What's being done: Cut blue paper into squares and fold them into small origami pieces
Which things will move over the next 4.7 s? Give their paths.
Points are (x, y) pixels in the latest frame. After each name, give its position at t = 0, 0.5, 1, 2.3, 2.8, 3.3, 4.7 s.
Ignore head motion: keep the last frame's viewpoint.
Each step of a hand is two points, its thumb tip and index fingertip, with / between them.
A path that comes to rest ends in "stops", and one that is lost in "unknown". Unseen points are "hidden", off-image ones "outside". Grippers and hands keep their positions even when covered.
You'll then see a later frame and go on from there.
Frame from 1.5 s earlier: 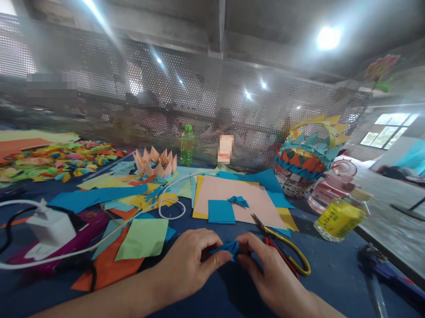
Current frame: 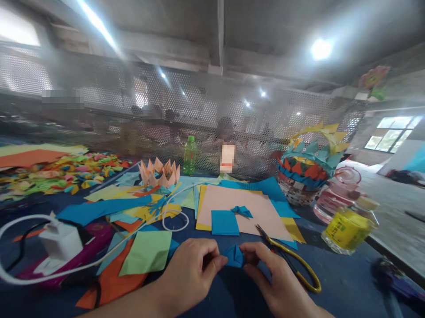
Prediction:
folded blue origami piece: (234, 256) (233, 247) (235, 250) (233, 284) stops
left hand: (225, 253)/(212, 268) (218, 245)/(216, 263) (227, 240)/(228, 245) (227, 272)/(229, 280) (221, 273)/(225, 283) (222, 274)/(229, 284) (211, 294)/(225, 305)
right hand: (248, 262)/(240, 253) (250, 256)/(243, 244) (248, 260)/(242, 245) (243, 279)/(239, 282) (243, 280)/(239, 285) (243, 278)/(238, 287) (249, 289)/(241, 297)

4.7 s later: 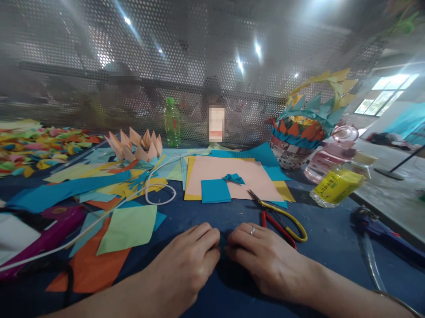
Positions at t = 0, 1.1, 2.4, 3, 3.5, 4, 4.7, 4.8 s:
left hand: (201, 262)/(214, 269) (218, 257)/(216, 264) (215, 256)/(215, 263) (215, 250)/(213, 267) (211, 249)/(211, 271) (211, 247)/(210, 268) (214, 247)/(212, 263) (216, 249)/(215, 260)
right hand: (238, 254)/(230, 260) (236, 255)/(235, 264) (237, 251)/(239, 265) (239, 246)/(236, 265) (240, 244)/(237, 265) (242, 241)/(233, 259) (233, 243)/(216, 241) (233, 243)/(218, 242)

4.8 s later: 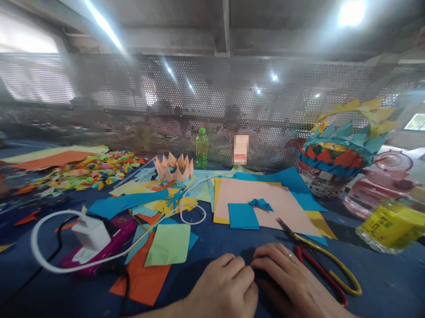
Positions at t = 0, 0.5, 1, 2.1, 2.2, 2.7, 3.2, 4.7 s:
folded blue origami piece: (254, 275) (252, 272) (251, 251) (281, 204) stops
left hand: (252, 278)/(250, 292) (248, 264)/(248, 277) (247, 244)/(239, 263) (251, 252)/(234, 273) (252, 253)/(235, 273) (254, 255)/(238, 275) (257, 260)/(238, 275) (256, 262)/(241, 279)
right hand: (268, 275)/(253, 272) (270, 267)/(264, 262) (267, 259)/(271, 273) (290, 207)/(291, 208) (291, 209)/(290, 204) (329, 188)/(321, 179) (376, 186)/(361, 182) outside

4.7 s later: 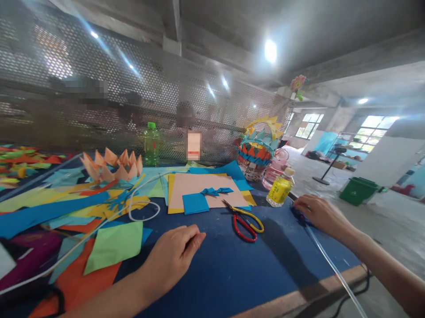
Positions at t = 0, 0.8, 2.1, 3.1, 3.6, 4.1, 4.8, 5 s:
left hand: (203, 233)/(192, 251) (200, 234)/(191, 250) (200, 236)/(193, 250) (186, 214)/(186, 211) (190, 209)/(184, 225) (188, 203)/(191, 208) (185, 205)/(182, 205) (185, 201)/(184, 207)
right hand: (297, 205)/(294, 208) (217, 187)/(216, 190) (201, 210)/(193, 207) (201, 197)/(213, 203) (201, 200)/(208, 207) (204, 198)/(210, 207) (198, 205)/(204, 211) (200, 203)/(205, 209)

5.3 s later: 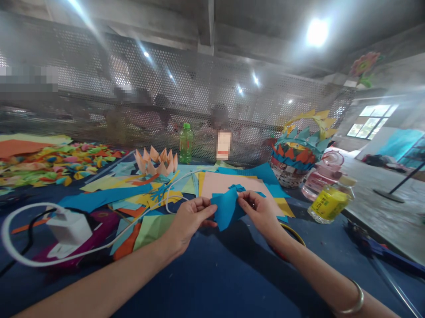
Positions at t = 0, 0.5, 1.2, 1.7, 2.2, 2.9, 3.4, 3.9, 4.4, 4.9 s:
left hand: (222, 206)/(216, 210) (219, 223)/(222, 225) (227, 221)/(223, 207) (227, 222)/(225, 207) (226, 223)/(227, 210) (216, 199)/(209, 204) (216, 195)/(210, 205) (220, 199)/(222, 205) (222, 202)/(209, 211) (217, 198)/(214, 199)
right hand: (238, 198)/(239, 201) (222, 218)/(228, 217) (225, 215)/(227, 214) (225, 215)/(226, 216) (223, 217)/(227, 218) (234, 202)/(236, 196) (233, 202)/(239, 215) (236, 200)/(241, 213) (233, 204)/(235, 198) (231, 213)/(227, 216)

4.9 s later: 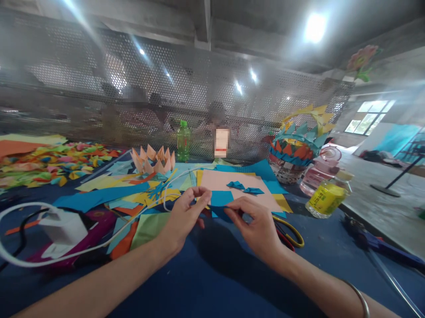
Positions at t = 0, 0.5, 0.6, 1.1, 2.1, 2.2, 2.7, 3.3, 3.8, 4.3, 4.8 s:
blue paper square: (220, 201) (223, 215) (222, 213) (219, 207) (220, 200) (220, 200) (219, 201) (218, 201) (216, 205) (215, 197) (222, 192)
left hand: (214, 195)/(211, 196) (221, 203)/(217, 209) (219, 201)/(216, 207) unknown
right hand: (228, 210)/(224, 213) (228, 204)/(232, 217) (229, 204)/(231, 216) (228, 207)/(229, 218) (227, 202)/(239, 216) (228, 202)/(240, 216) (228, 203)/(235, 216) (230, 206)/(233, 210) (233, 208)/(234, 214) (233, 207)/(226, 200) (232, 198)/(234, 206)

